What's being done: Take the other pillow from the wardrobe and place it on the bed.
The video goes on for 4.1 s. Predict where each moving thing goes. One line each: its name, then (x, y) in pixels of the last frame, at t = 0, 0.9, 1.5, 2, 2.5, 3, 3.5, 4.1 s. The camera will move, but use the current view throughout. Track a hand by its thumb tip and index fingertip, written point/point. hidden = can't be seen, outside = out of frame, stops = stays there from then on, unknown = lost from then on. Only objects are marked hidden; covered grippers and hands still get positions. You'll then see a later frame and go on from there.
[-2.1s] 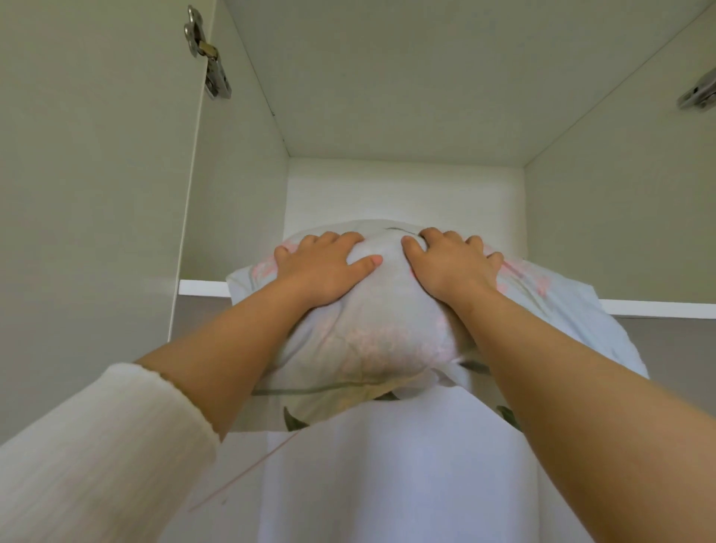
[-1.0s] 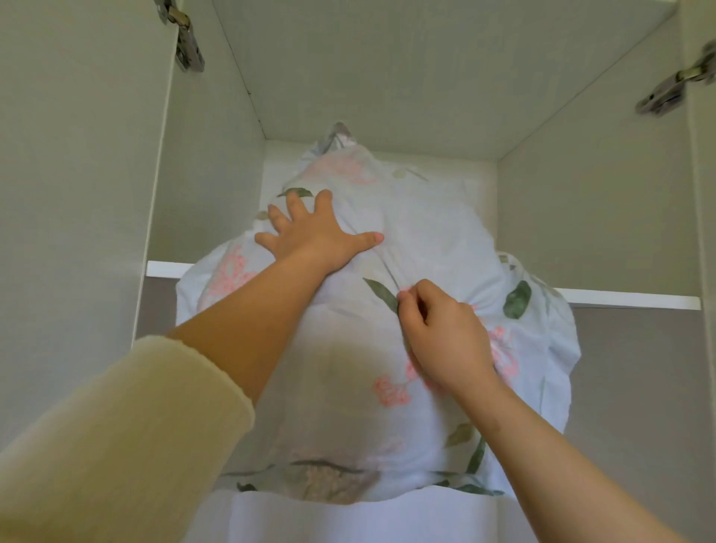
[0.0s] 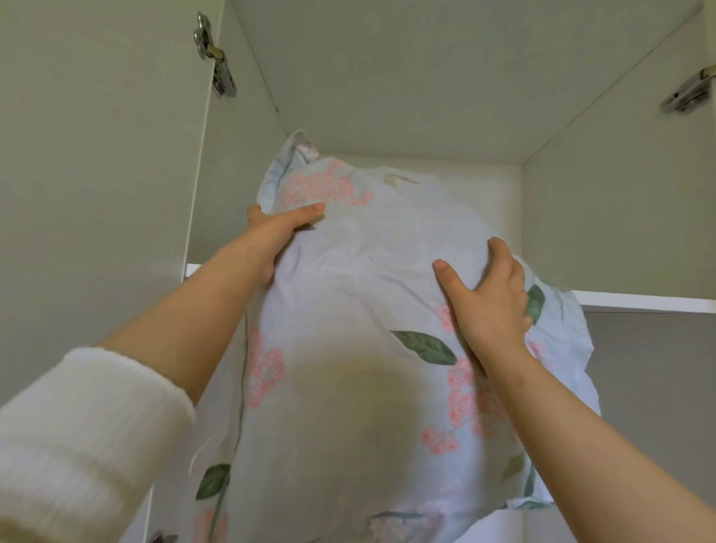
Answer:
floral pillow: (386, 358) (446, 431) outside outside hidden hidden hidden hidden
white wardrobe door: (95, 213) (95, 213) (95, 213) (95, 213) (95, 213) (95, 213) outside outside
left hand: (328, 208)/(283, 215) (387, 296)/(380, 279) outside outside unknown
right hand: (439, 257)/(492, 233) (443, 281)/(481, 228) outside/(394, 492) outside unknown

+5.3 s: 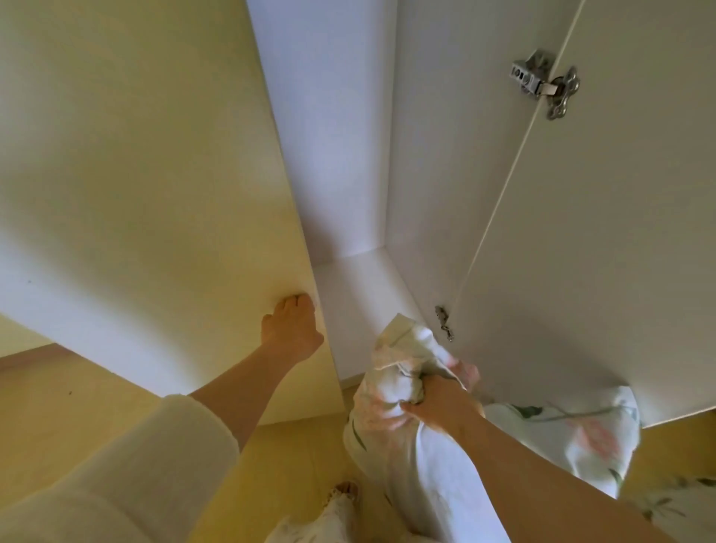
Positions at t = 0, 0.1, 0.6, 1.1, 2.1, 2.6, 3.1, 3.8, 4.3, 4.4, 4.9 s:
floral pillow: (464, 448) (456, 441) (474, 465) outside outside (479, 518) (422, 447) (404, 407) (406, 409) (405, 408) (313, 455)
white wardrobe door: (151, 202) (156, 194) (121, 179) stops
white wardrobe door: (610, 235) (610, 235) (610, 235) (610, 235) (572, 197) (436, 142) (418, 125) (427, 127) stops
left hand: (311, 330)/(306, 305) (311, 322)/(307, 297) (393, 312)/(402, 292) (628, 419)/(656, 412) (502, 401)/(504, 423) (326, 291)/(361, 264) (297, 262)/(334, 240) (337, 330)/(359, 259) (368, 368)/(360, 359) (366, 373)/(353, 363) (255, 455)/(228, 467)
right hand: (397, 399)/(410, 399) (394, 394)/(406, 395) (432, 398)/(444, 395) (625, 541)/outside (569, 527)/(571, 521) (419, 444)/(432, 449) (372, 379)/(382, 383) (354, 354)/(368, 349) (387, 388)/(381, 350) (399, 394)/(382, 342) (316, 434)/(307, 400)

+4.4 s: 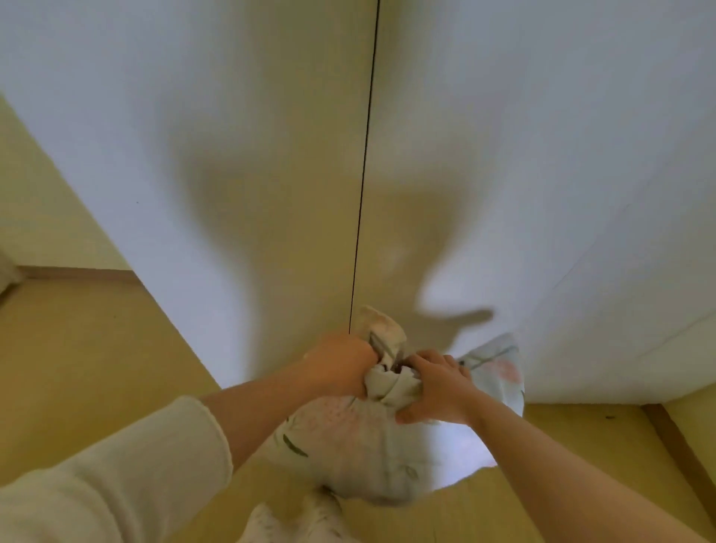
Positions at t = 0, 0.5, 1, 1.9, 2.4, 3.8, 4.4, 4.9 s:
floral pillow: (397, 431) (298, 441) (172, 495) outside outside hidden hidden hidden
left hand: (370, 384)/(362, 371) (250, 418)/(224, 420) (104, 507)/(92, 411) outside outside unknown
right hand: (395, 415)/(394, 361) (307, 423)/(309, 390) (113, 460)/(128, 440) outside outside unknown

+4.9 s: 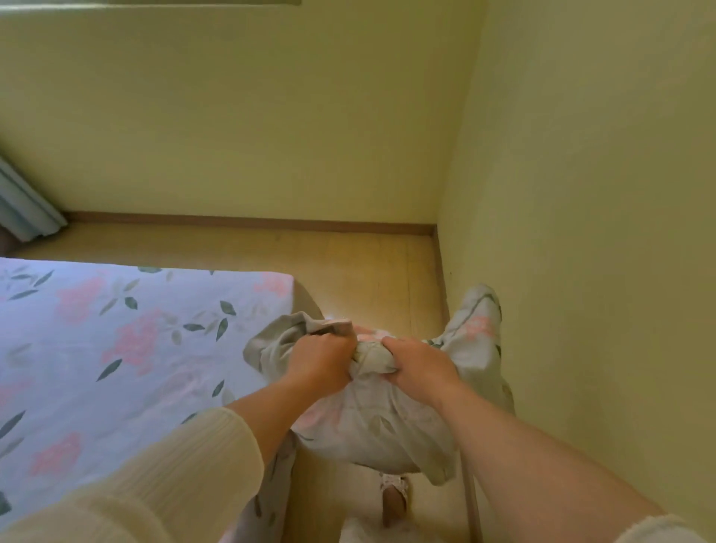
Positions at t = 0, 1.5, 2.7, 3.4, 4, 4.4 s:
floral pillow: (386, 397) (240, 133) (84, 116) outside outside outside
left hand: (347, 352)/(343, 333) (213, 127)/(210, 126) (47, 114)/(42, 115) outside outside outside
right hand: (377, 365)/(380, 350) (230, 122)/(232, 119) (63, 102)/(59, 97) outside outside outside

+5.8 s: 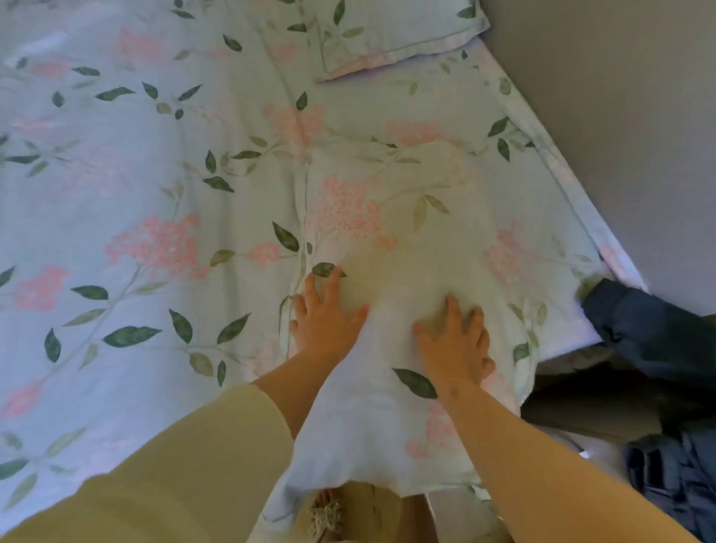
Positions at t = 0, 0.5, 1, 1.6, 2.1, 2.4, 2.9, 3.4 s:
floral pillow: (397, 319) (387, 316) (402, 310) (455, 202) (497, 146) (488, 169) (485, 165) (495, 155)
left hand: (365, 302)/(334, 265) (377, 282)/(343, 244) (366, 268)/(352, 266) (412, 132)/(408, 141) (466, 103)/(435, 92) (473, 164)/(442, 144) (447, 146)/(418, 145) (484, 182)/(470, 148)
right hand: (419, 319)/(452, 295) (408, 287)/(453, 275) (425, 284)/(439, 286) (508, 146)/(516, 168) (543, 85)/(556, 67) (515, 153)/(531, 142) (522, 150)/(536, 142) (517, 172)/(534, 150)

